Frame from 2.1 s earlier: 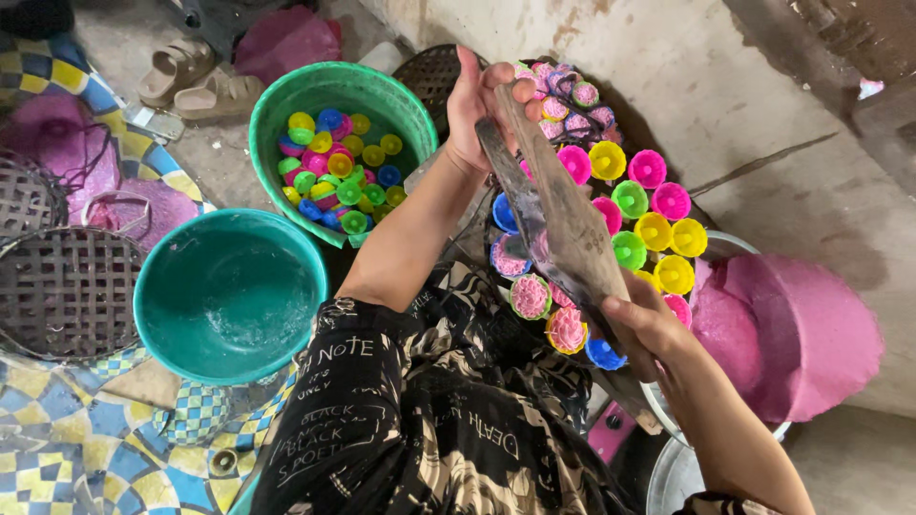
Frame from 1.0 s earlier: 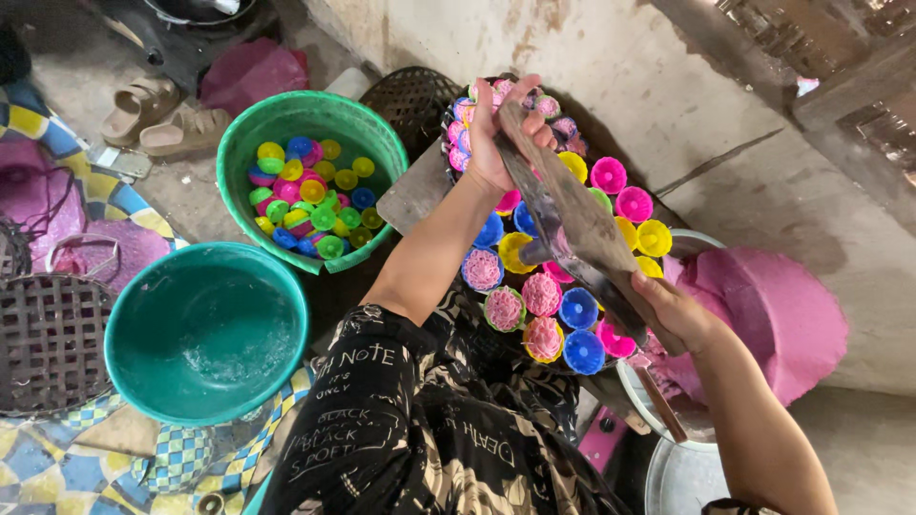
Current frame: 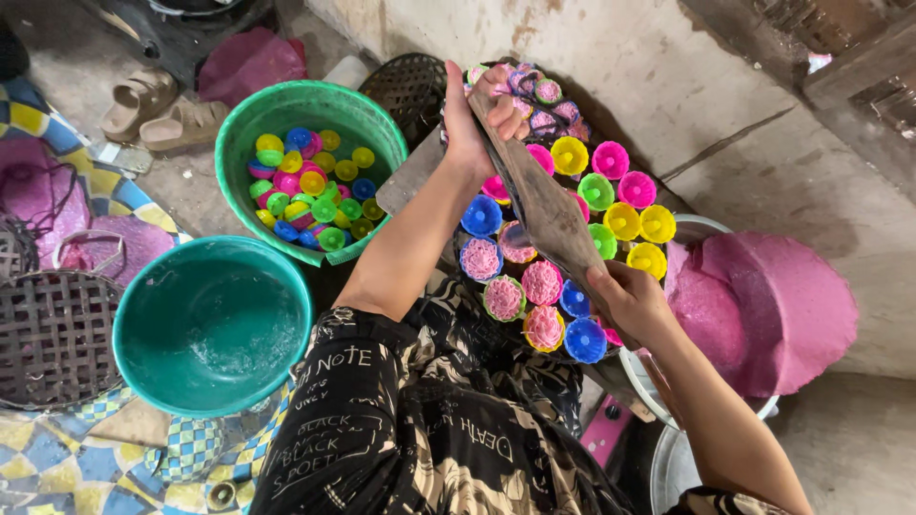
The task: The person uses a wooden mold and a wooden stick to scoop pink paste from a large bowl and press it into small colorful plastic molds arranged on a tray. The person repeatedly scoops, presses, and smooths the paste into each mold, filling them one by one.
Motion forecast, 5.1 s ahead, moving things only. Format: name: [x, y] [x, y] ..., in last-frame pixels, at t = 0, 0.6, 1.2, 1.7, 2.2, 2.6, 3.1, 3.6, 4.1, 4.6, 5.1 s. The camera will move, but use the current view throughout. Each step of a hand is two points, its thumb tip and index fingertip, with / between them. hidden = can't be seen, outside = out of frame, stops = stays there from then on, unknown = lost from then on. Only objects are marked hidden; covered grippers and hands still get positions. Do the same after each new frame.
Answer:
dark wooden press handle with metal tube: [532, 222] [591, 219] [621, 315] [583, 237] [595, 171] [601, 184] [593, 173] [598, 190] [636, 281] [669, 318] [667, 286]
wooden plunger handle with white piston: [554, 217] [623, 211] [696, 275] [850, 405] [710, 283] [683, 288] [670, 281] [671, 298] [614, 347] [603, 360] [605, 343]
flat wooden scooping stick: [660, 386] [660, 386] [660, 386] [660, 386] [616, 366] [605, 364] [649, 344] [617, 356] [775, 405] [848, 371] outside
left hand: [444, 65]/[498, 85] [545, 118]/[591, 121] [609, 300]/[619, 296] [575, 255]/[588, 222] [645, 223]/[648, 191] [633, 243]/[641, 206] [615, 234]/[628, 198] [625, 250]/[637, 212] [622, 310]/[637, 291] [649, 315]/[652, 302] [647, 289]/[646, 275]
right hand: [595, 272]/[588, 277] [652, 277]/[613, 296] [653, 291]/[690, 255] outside [631, 340]/[655, 337] [613, 374]/[613, 374] [632, 333]/[635, 313] [611, 357]/[600, 342] [789, 427]/[773, 407] [796, 372]/[783, 343] [904, 390]/outside

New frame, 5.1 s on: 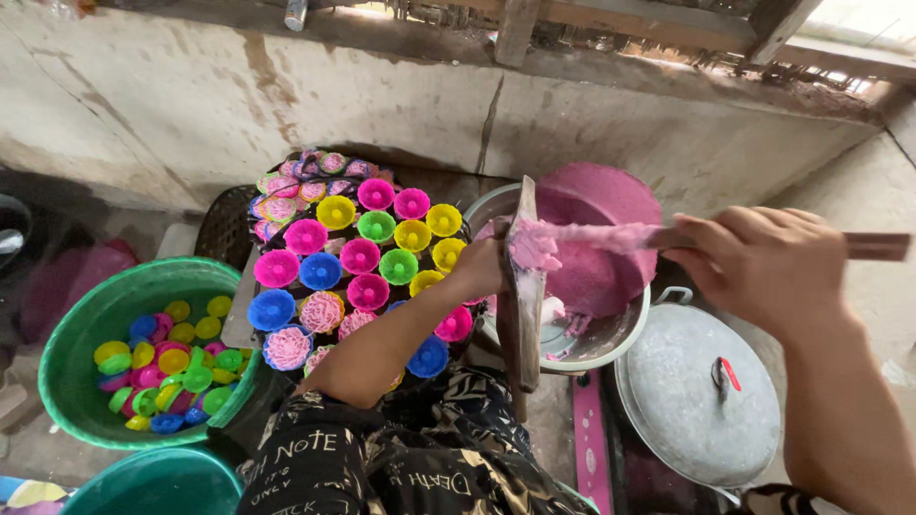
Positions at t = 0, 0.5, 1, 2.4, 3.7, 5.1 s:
dark wooden press handle with metal tube: [525, 257] [529, 275] [538, 255] [511, 243] [353, 212] [408, 275]
wooden plunger handle with white piston: [511, 336] [502, 353] [558, 341] [519, 341] [487, 309] [440, 254]
flat wooden scooping stick: [694, 239] [641, 261] [588, 273] [615, 264] hidden hidden
left hand: [511, 271]/[505, 259] [509, 278]/[510, 269] [534, 266]/[537, 241] [505, 258]/[502, 238] [411, 258]/[412, 221] [410, 297]/[396, 268]
right hand: [670, 245]/[692, 226] [594, 274]/[576, 257] [585, 284]/[581, 279] [603, 274]/[617, 264] [554, 286]/[514, 287] [457, 329]/[447, 250]

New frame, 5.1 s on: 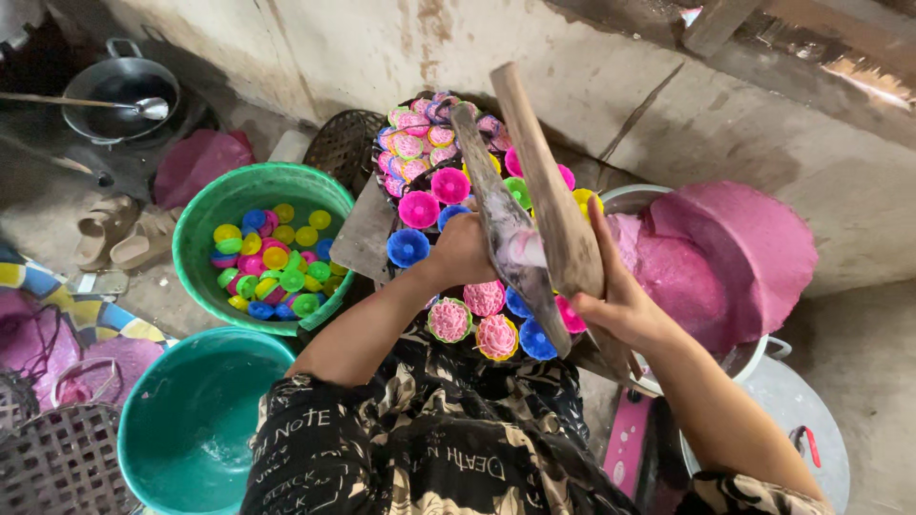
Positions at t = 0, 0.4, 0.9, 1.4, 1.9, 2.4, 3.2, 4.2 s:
dark wooden press handle with metal tube: [515, 243] [527, 301] [554, 252] [538, 243] [531, 252] [555, 258] [565, 297] [566, 299]
wooden plunger handle with white piston: [568, 236] [607, 248] [606, 233] [577, 224] [563, 238] [592, 246] [596, 291] [589, 294]
left hand: [512, 265]/[506, 233] [459, 200]/[523, 55] [455, 102]/[502, 105] [431, 102]/[472, 112] [432, 111]/[470, 128] [436, 101]/[501, 103] [469, 145]/[531, 141] [474, 151]/[533, 161]
right hand: [571, 316]/[570, 232] [677, 334]/[554, 345] [658, 269]/[611, 289] [627, 269]/[602, 283] [606, 290]/[591, 279] [646, 299]/[609, 317] [651, 333]/[625, 367] [641, 351]/[629, 358]

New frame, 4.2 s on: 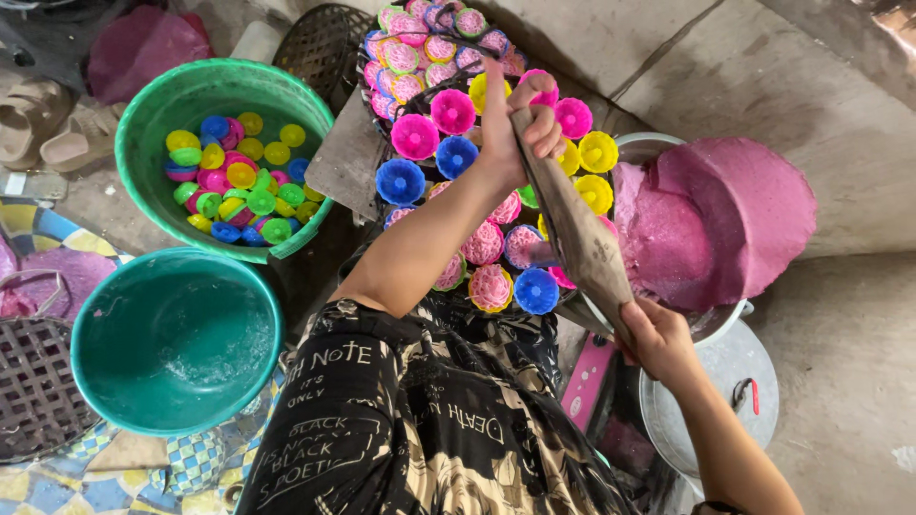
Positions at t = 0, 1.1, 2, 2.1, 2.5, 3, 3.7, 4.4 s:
dark wooden press handle with metal tube: [563, 246] [652, 230] [534, 190] [506, 143] [512, 146] [508, 120] [491, 145] [511, 187]
wooden plunger handle with white piston: [587, 243] [733, 192] [713, 244] [658, 213] [641, 231] [619, 209] [610, 234] [561, 283]
flat wooden scooping stick: [617, 306] [617, 306] [617, 306] [617, 306] [609, 276] [603, 254] [578, 270] [641, 277]
left hand: [482, 65]/[550, 85] [629, 242]/[636, 223] [596, 224]/[607, 189] [580, 188]/[582, 156] [568, 194]/[564, 162] [558, 174]/[563, 137] [548, 197]/[549, 165] [537, 236]/[551, 198]
right hand: [628, 305]/[613, 309] [709, 171]/[779, 129] [790, 303]/[816, 290] [671, 252]/[685, 228] [565, 298]/[562, 293] [585, 245]/[599, 235] [569, 279]/[566, 263] [649, 300]/[648, 283]

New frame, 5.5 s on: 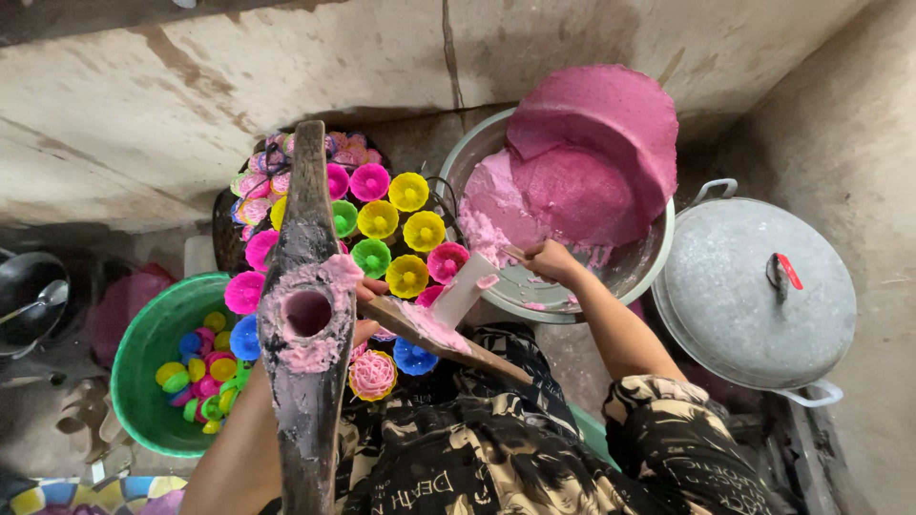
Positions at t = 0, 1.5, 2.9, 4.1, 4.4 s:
dark wooden press handle with metal tube: [308, 312] [500, 191] [518, 208] [510, 191] [509, 186]
wooden plunger handle with white piston: [434, 333] [518, 288] [515, 295] [558, 285] [551, 283]
flat wooden scooping stick: [518, 256] [662, 153] [579, 199] [566, 233] [572, 193]
left hand: [376, 327]/[365, 304] [495, 208]/[486, 195] [515, 227]/[503, 208] [497, 183]/[485, 164] [502, 190]/[484, 152]
right hand: [523, 264]/[521, 259] [674, 156]/[690, 113] [570, 205]/[558, 196] [578, 229]/[590, 211] [589, 194]/[605, 174]

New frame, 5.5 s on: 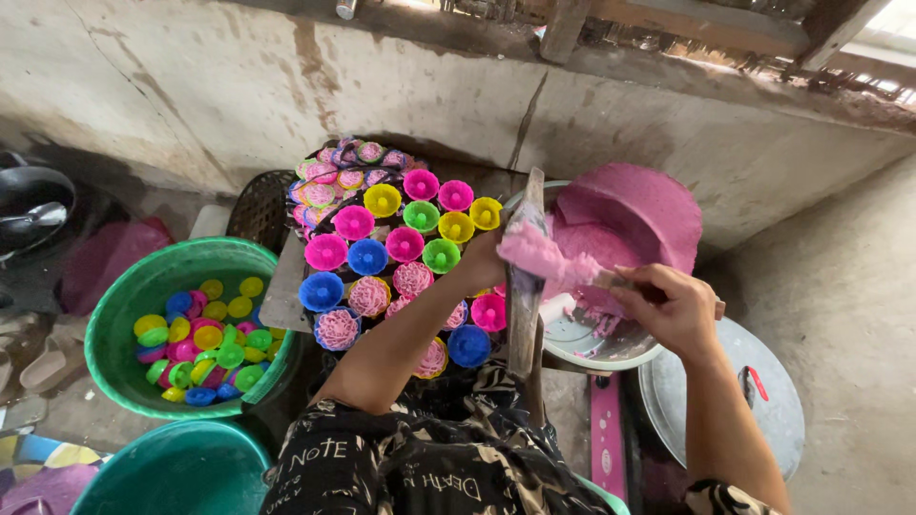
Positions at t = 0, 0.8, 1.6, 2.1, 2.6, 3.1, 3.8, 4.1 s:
dark wooden press handle with metal tube: [525, 257] [444, 213] [479, 296] [502, 281] [545, 331] [530, 338] [516, 346] [506, 335]
wooden plunger handle with white piston: [535, 358] [547, 318] [544, 276] [560, 264] [604, 288] [563, 312] [541, 325] [533, 319]
left hand: [522, 265]/[520, 251] [502, 258]/[513, 205] [474, 319]/[470, 294] [504, 313]/[518, 257] [466, 180]/[508, 142] [410, 205]/[447, 205] [402, 213]/[435, 222] [394, 203]/[427, 216]
right hand: [621, 286]/[632, 269] [623, 314]/[529, 326] [537, 354]/[562, 271] [609, 352]/[531, 317] [685, 352]/[595, 371] [634, 363]/[601, 365] [596, 388]/[573, 358] [586, 382]/[571, 341]

